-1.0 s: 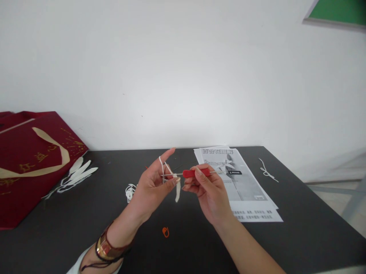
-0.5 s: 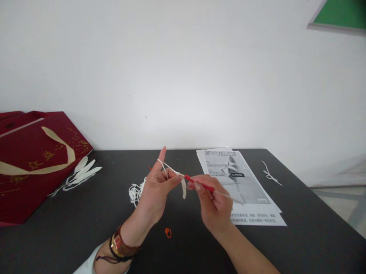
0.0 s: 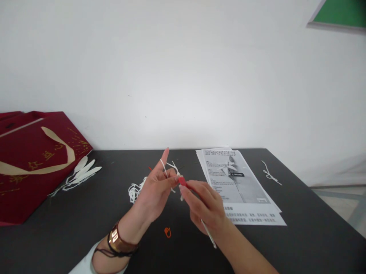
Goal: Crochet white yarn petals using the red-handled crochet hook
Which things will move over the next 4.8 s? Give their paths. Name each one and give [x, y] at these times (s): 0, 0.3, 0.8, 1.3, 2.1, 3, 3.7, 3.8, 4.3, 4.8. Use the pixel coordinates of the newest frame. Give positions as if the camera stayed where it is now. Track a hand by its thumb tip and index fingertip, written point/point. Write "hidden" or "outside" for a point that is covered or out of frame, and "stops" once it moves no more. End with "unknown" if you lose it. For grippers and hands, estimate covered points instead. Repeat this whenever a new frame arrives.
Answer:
red-handled crochet hook: [188, 190] [196, 189] [210, 180] [212, 181] [198, 179] [201, 179] [198, 192] [199, 190] [196, 179] [201, 177]
white crocheted yarn petal: [181, 190] [173, 196] [169, 196] [166, 202] [187, 190] [193, 193] [178, 199] [173, 196] [175, 197] [175, 194]
left hand: [182, 175]/[168, 149] [175, 180]/[174, 149] [171, 181]/[165, 142] [169, 187]/[170, 145] [186, 180]/[171, 147] [183, 183]/[181, 150] [176, 186]/[177, 150] [175, 187]/[176, 150] [176, 187]/[175, 147] [171, 185]/[164, 141]
right hand: [191, 200]/[179, 191] [196, 189]/[189, 186] [211, 180]/[208, 178] [215, 180]/[213, 181] [189, 178]/[189, 175] [187, 180]/[186, 178] [180, 192]/[180, 185] [182, 190]/[181, 179] [198, 176]/[193, 176] [204, 171]/[198, 173]

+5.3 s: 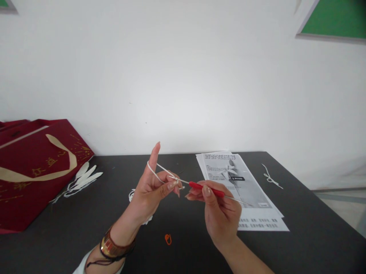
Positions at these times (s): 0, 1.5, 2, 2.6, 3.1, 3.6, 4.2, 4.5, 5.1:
red-handled crochet hook: [205, 189] [201, 188] [211, 190] [215, 215] [195, 230] [188, 222] [190, 219] [195, 221] [224, 202]
white crocheted yarn petal: [178, 184] [167, 216] [165, 218] [171, 203] [172, 197] [174, 197] [174, 191] [173, 194] [172, 200]
left hand: [176, 182]/[156, 145] [162, 198]/[169, 150] [159, 197]/[169, 151] [163, 192]/[167, 149] [166, 191]/[165, 150] [166, 193]/[160, 148] [167, 188]/[148, 146] [167, 190]/[150, 147] [164, 194]/[161, 151]
right hand: [204, 188]/[201, 183] [207, 184]/[199, 185] [217, 189]/[210, 192] [213, 221]/[203, 211] [188, 239]/[179, 234] [192, 232]/[179, 230] [190, 229]/[179, 223] [195, 227]/[185, 221] [218, 206]/[211, 203]

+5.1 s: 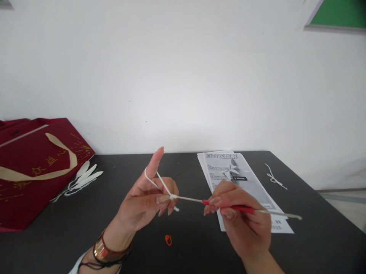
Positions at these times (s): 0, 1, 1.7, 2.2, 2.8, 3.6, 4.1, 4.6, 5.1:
red-handled crochet hook: [229, 206] [217, 225] [206, 203] [213, 187] [223, 193] [226, 202] [230, 201] [221, 198] [212, 192]
white crocheted yarn petal: [173, 202] [174, 193] [185, 191] [197, 197] [210, 209] [213, 223] [216, 223] [209, 213] [200, 203]
left hand: [165, 196]/[161, 150] [168, 187]/[150, 144] [181, 192]/[170, 153] [181, 193]/[190, 180] [157, 169]/[167, 165] [157, 167]/[166, 163] [172, 166]/[165, 212] unknown
right hand: [222, 210]/[215, 207] [214, 225]/[203, 221] [200, 202]/[189, 187] [195, 188]/[199, 183] [201, 203]/[203, 195] [205, 219]/[205, 209] [213, 226]/[210, 214] [198, 209]/[200, 201] [194, 197]/[191, 191]

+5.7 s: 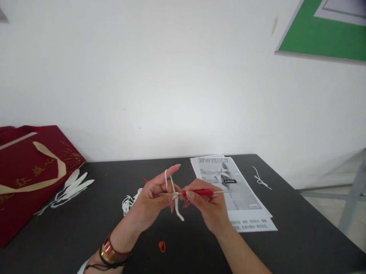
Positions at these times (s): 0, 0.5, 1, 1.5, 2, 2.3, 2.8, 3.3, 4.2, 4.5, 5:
red-handled crochet hook: [198, 193] [199, 194] [190, 217] [195, 222] [222, 203] [222, 196] [200, 187] [199, 188] [196, 204] [201, 197] [204, 196]
white crocheted yarn petal: [177, 208] [172, 213] [175, 214] [175, 211] [175, 219] [172, 222] [180, 213] [172, 191] [168, 205] [168, 203] [164, 201]
left hand: [177, 194]/[179, 166] [168, 195]/[166, 159] [170, 195]/[156, 156] [169, 194]/[149, 156] [169, 199]/[158, 159] [168, 199]/[161, 159] [171, 193]/[159, 158] [173, 189]/[166, 161] [171, 193]/[159, 159] [169, 193]/[154, 155] [171, 195]/[158, 154]
right hand: [186, 194]/[184, 192] [196, 194]/[188, 192] [189, 225]/[178, 216] [189, 230]/[186, 215] [219, 204]/[210, 202] [223, 195]/[216, 196] [200, 181]/[193, 185] [198, 183]/[192, 186] [189, 206]/[183, 198] [198, 197]/[194, 192] [202, 196]/[198, 192]

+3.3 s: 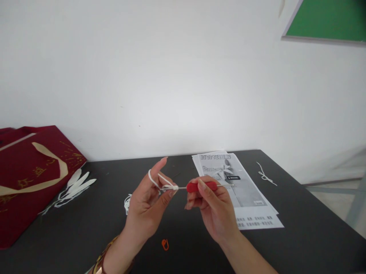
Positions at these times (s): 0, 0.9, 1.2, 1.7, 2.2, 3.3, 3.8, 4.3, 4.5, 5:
red-handled crochet hook: [201, 186] [198, 203] [203, 196] [206, 195] [207, 197] [210, 195] [205, 190] [198, 187] [198, 186] [202, 185]
white crocheted yarn petal: [172, 190] [168, 205] [168, 202] [164, 200] [154, 208] [160, 200] [162, 199] [172, 193] [174, 193] [166, 217]
left hand: [174, 188]/[165, 159] [171, 192]/[158, 156] [169, 192]/[153, 153] [171, 194]/[157, 152] [166, 195]/[150, 151] [165, 200]/[149, 152] [172, 200]/[154, 158] [177, 194]/[162, 159] [177, 196]/[168, 163] [171, 198]/[166, 160]
right hand: [199, 181]/[193, 184] [191, 205]/[184, 197] [199, 195]/[196, 191] [205, 195]/[200, 191] [205, 198]/[200, 194] [209, 197]/[204, 195] [205, 189]/[200, 189] [197, 182]/[191, 186] [197, 180]/[191, 185] [201, 178]/[196, 185]

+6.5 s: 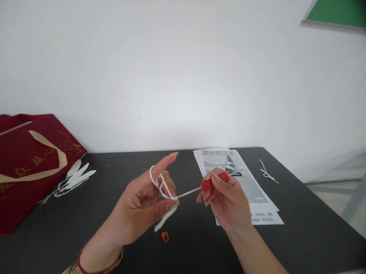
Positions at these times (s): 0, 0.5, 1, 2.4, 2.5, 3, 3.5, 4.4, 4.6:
red-handled crochet hook: [213, 181] [212, 182] [213, 183] [200, 181] [200, 184] [196, 204] [196, 203] [216, 186] [217, 186]
white crocheted yarn petal: [167, 215] [167, 216] [166, 217] [184, 197] [184, 194] [180, 201] [175, 204] [169, 207] [169, 206]
left hand: [175, 199]/[173, 155] [175, 201]/[174, 156] [177, 201]/[176, 156] [183, 180]/[159, 149] [181, 178]/[156, 151] [180, 182]/[166, 148] [176, 187]/[170, 150] [171, 190]/[166, 146] [170, 190]/[165, 146]
right hand: [211, 176]/[208, 181] [211, 176]/[207, 183] [211, 176]/[206, 183] [198, 177]/[192, 178] [195, 182]/[189, 180] [191, 201]/[181, 191] [191, 200]/[181, 194] [215, 186]/[208, 185] [216, 185]/[209, 184]

